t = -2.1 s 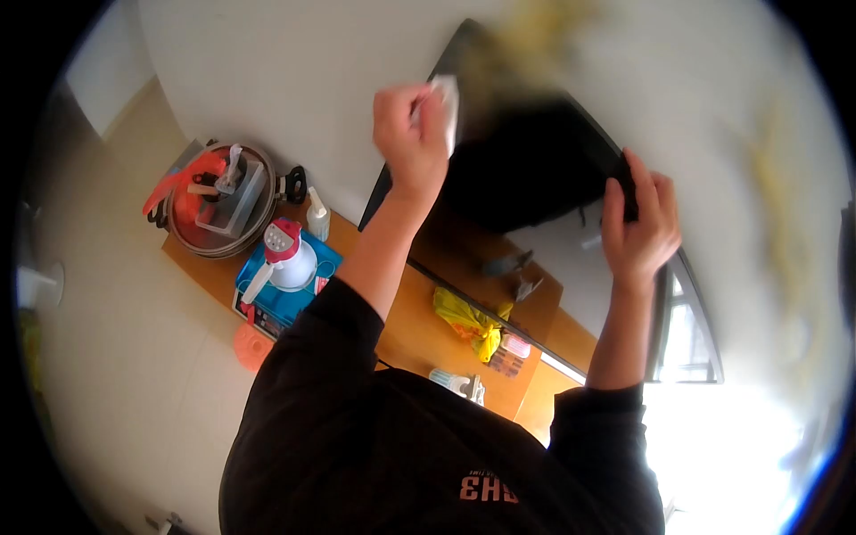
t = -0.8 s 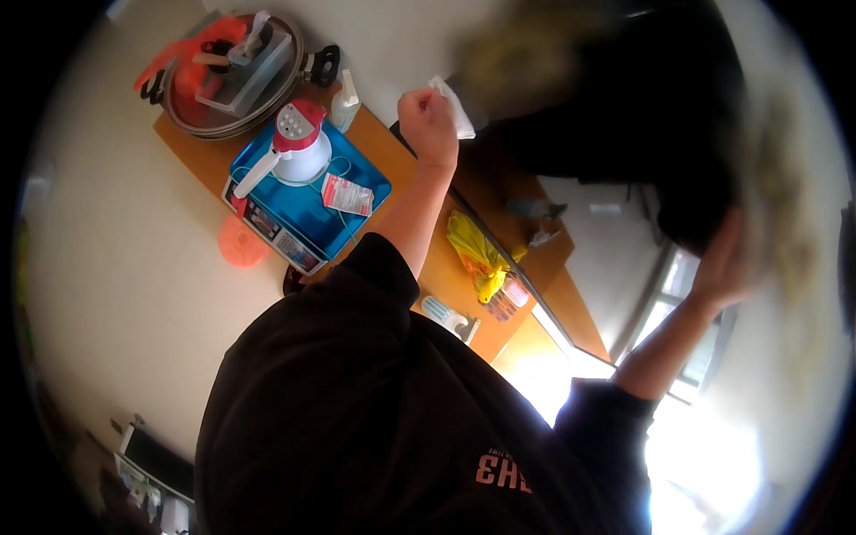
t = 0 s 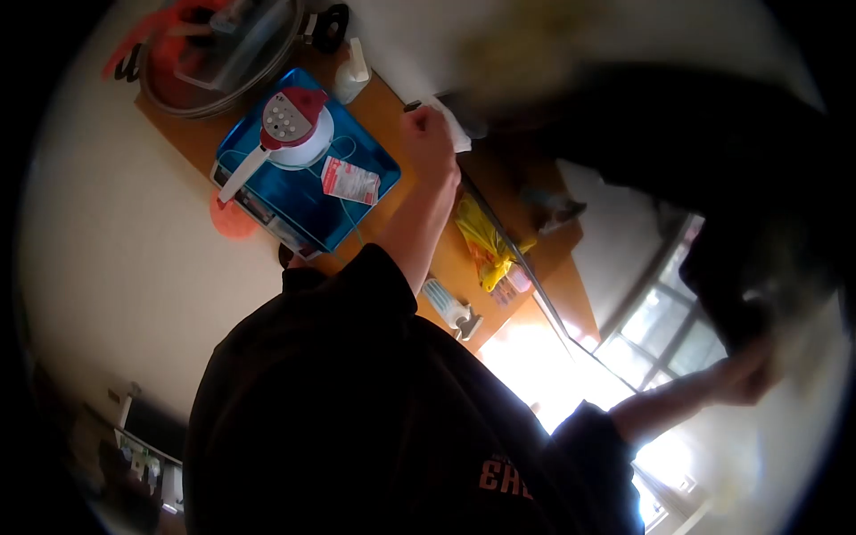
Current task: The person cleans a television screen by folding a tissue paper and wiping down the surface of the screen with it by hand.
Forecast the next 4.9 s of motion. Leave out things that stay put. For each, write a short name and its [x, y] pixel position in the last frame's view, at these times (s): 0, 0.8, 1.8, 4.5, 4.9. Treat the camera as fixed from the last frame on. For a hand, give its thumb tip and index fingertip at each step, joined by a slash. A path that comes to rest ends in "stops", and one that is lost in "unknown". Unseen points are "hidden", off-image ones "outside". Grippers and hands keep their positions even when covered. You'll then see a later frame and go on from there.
white tissue paper: [451, 127] [404, 117] [497, 106] hidden hidden
left hand: [434, 108]/[432, 110] [390, 110]/[389, 112] [509, 70]/[511, 67] unknown

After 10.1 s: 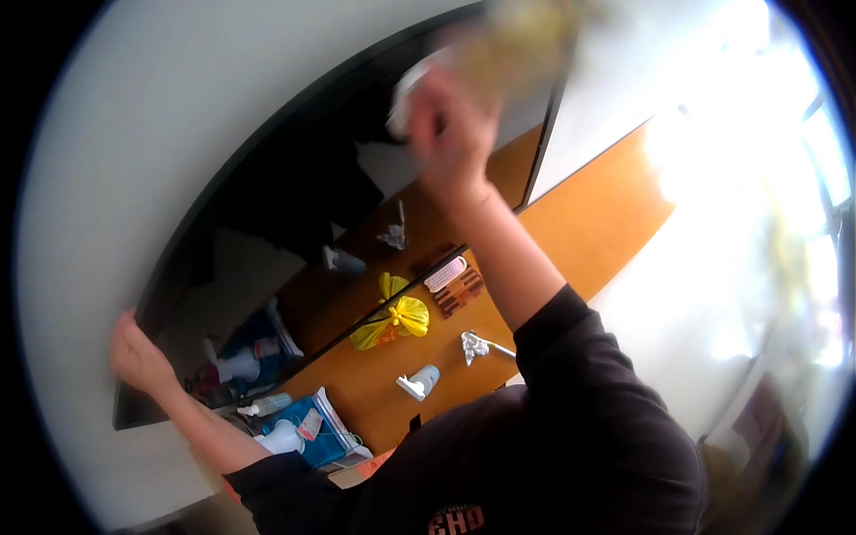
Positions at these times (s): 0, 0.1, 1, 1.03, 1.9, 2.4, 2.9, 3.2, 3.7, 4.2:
white tissue paper: [408, 94] [366, 143] [357, 234] [367, 232] [459, 198] [456, 234] [494, 223] [499, 228] [493, 228] [488, 228]
left hand: [123, 317]/[128, 310] [122, 317]/[127, 311] [117, 324]/[119, 310] [116, 324]/[118, 310] [108, 332]/[109, 326] [103, 336]/[101, 337] [106, 336]/[101, 339] [99, 334]/[94, 336] [105, 337]/[102, 340] [95, 341]/[102, 344]
right hand: [424, 99]/[426, 81] [393, 143]/[382, 131] [377, 235]/[369, 227] [389, 236]/[379, 228] [465, 207]/[472, 198] [463, 239]/[469, 237] [498, 224]/[502, 226] [515, 212]/[515, 211] [507, 214]/[506, 217] [501, 219]/[500, 222]

